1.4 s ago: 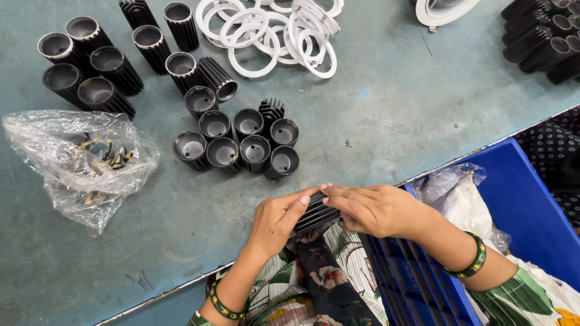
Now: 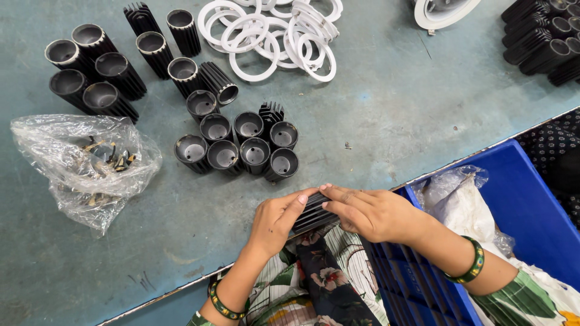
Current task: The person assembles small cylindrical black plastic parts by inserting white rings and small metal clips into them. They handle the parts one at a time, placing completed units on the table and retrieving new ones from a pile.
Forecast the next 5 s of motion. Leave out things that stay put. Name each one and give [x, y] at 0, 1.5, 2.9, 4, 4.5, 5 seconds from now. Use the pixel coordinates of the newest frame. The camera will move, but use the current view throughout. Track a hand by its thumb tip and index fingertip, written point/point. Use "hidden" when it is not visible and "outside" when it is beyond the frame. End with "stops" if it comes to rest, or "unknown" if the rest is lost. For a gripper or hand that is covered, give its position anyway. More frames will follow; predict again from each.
small black hand tool: hidden hidden [373, 151] [357, 214] [353, 216] [360, 211]
right hand: [341, 211]/[330, 197] [341, 208]/[332, 196] [359, 152]/[360, 147] [338, 218]/[327, 191] [338, 221]/[331, 193] [338, 208]/[336, 201]

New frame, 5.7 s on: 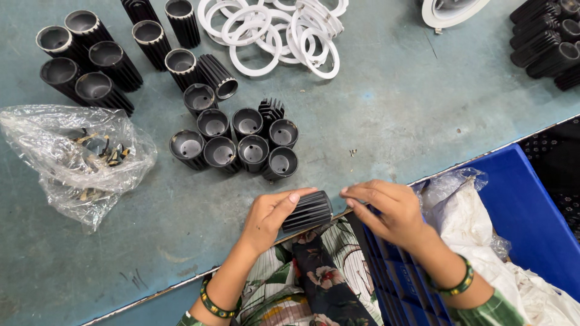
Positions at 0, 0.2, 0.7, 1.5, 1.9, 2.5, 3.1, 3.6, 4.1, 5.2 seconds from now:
black finned cylinder: [306, 212] [311, 204] [320, 200] [309, 203] [309, 202] stops
small black hand tool: [372, 208] [373, 207] [366, 211] [355, 216] [351, 217] [345, 218] [357, 217] [372, 204] [385, 193] [375, 163]
left hand: [296, 195]/[314, 192] [311, 210]/[312, 180] [327, 239]/[305, 172] [318, 221]/[306, 181] [314, 219]/[303, 178] [312, 216]/[301, 174] stops
right hand: [350, 200]/[346, 190] [350, 202]/[342, 195] [350, 203]/[343, 202] [333, 209]/[332, 198] [331, 211]/[330, 200] [332, 204]/[329, 197] [345, 204]/[329, 194] [368, 169]/[364, 158] [368, 194]/[367, 183] [364, 160]/[364, 140]

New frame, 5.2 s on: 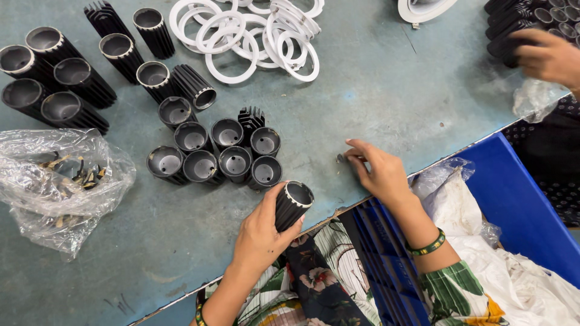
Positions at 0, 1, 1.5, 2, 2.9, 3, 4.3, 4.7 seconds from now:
black finned cylinder: [292, 206] [303, 217] [303, 220] [300, 229] [303, 235] stops
left hand: [301, 217]/[284, 182] [294, 230]/[308, 195] [301, 233]/[292, 189] [294, 245]/[298, 211] [294, 249]/[301, 216] [298, 250]/[302, 218] stops
right hand: [349, 160]/[348, 140] [322, 209]/[325, 202] [338, 213]/[342, 200] [340, 239]/[329, 235] [343, 243]/[320, 243] [341, 244]/[321, 246] [340, 251]/[324, 254] [320, 259]/[317, 243]

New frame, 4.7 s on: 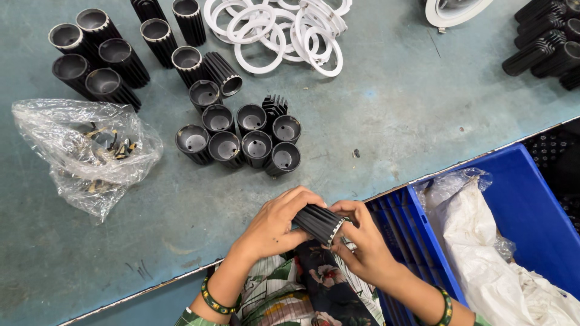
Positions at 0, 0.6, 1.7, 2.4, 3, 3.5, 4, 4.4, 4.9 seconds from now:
black finned cylinder: [319, 224] [321, 227] [319, 220] [316, 219] [312, 216] [313, 214] [313, 215] [306, 205] [306, 204]
left hand: [316, 235]/[320, 206] [314, 236]/[321, 207] [314, 238]/[317, 200] [311, 234]/[316, 201] [308, 233]/[314, 200] [307, 233]/[313, 199] [308, 234]/[313, 200] [307, 225]/[307, 188] [302, 220]/[302, 166]
right hand: [331, 246]/[330, 229] [334, 245]/[324, 230] [331, 230]/[341, 241] [326, 238]/[342, 247] [343, 236]/[362, 239] [376, 172]/[381, 167] [359, 145]/[356, 139] [368, 153]/[369, 142] [307, 223]/[321, 183]

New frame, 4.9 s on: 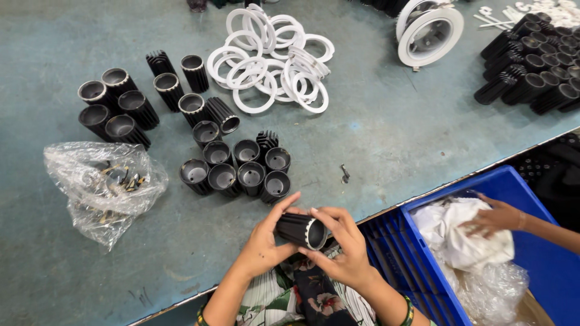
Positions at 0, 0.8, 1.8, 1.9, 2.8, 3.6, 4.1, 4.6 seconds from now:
black finned cylinder: [302, 231] [280, 237] [168, 101] [170, 100] [163, 98] stops
black finned cylinder: [222, 115] [222, 115] [222, 115] [222, 115] [238, 107] [219, 94] stops
small dark clip pieces: [344, 174] [344, 174] [344, 174] [344, 174] [344, 174] [351, 180] [355, 184] [356, 190]
left hand: [299, 247]/[298, 195] [297, 257]/[265, 203] [184, 101]/[160, 74] [183, 100]/[162, 75] [233, 115]/[241, 97] [349, 174]/[350, 173] [348, 185]/[348, 182] [349, 190]/[349, 188]
right hand: [303, 250]/[314, 211] [288, 253]/[316, 210] [376, 177]/[388, 167] [375, 177]/[387, 168] [382, 179]/[389, 170] [386, 181]/[391, 174] stops

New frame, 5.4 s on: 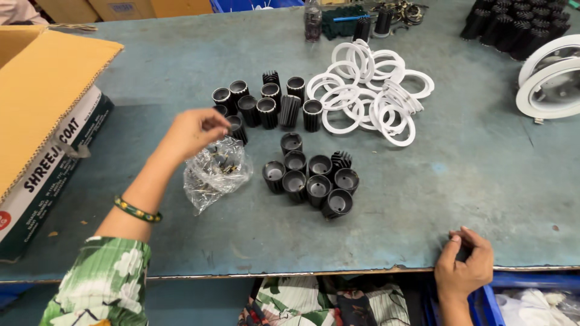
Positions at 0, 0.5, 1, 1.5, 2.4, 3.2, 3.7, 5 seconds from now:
black finned cylinder: [250, 110] [250, 110] [250, 110] [250, 110] [253, 110] [359, 271] [377, 293] [371, 295]
left hand: [225, 131]/[226, 125] [223, 155]/[220, 141] [222, 156]/[219, 142] [210, 139]/[209, 134] [247, 109]/[254, 85] [364, 285]/[360, 236] [347, 269]/[351, 252] [359, 267]/[351, 247]
right hand: [459, 236]/[462, 233] [455, 235]/[461, 232] [452, 235]/[460, 232] [450, 237]/[458, 230] [457, 232]/[460, 228] [343, 300]/[358, 249] [371, 314]/[376, 266] [363, 314]/[375, 275]

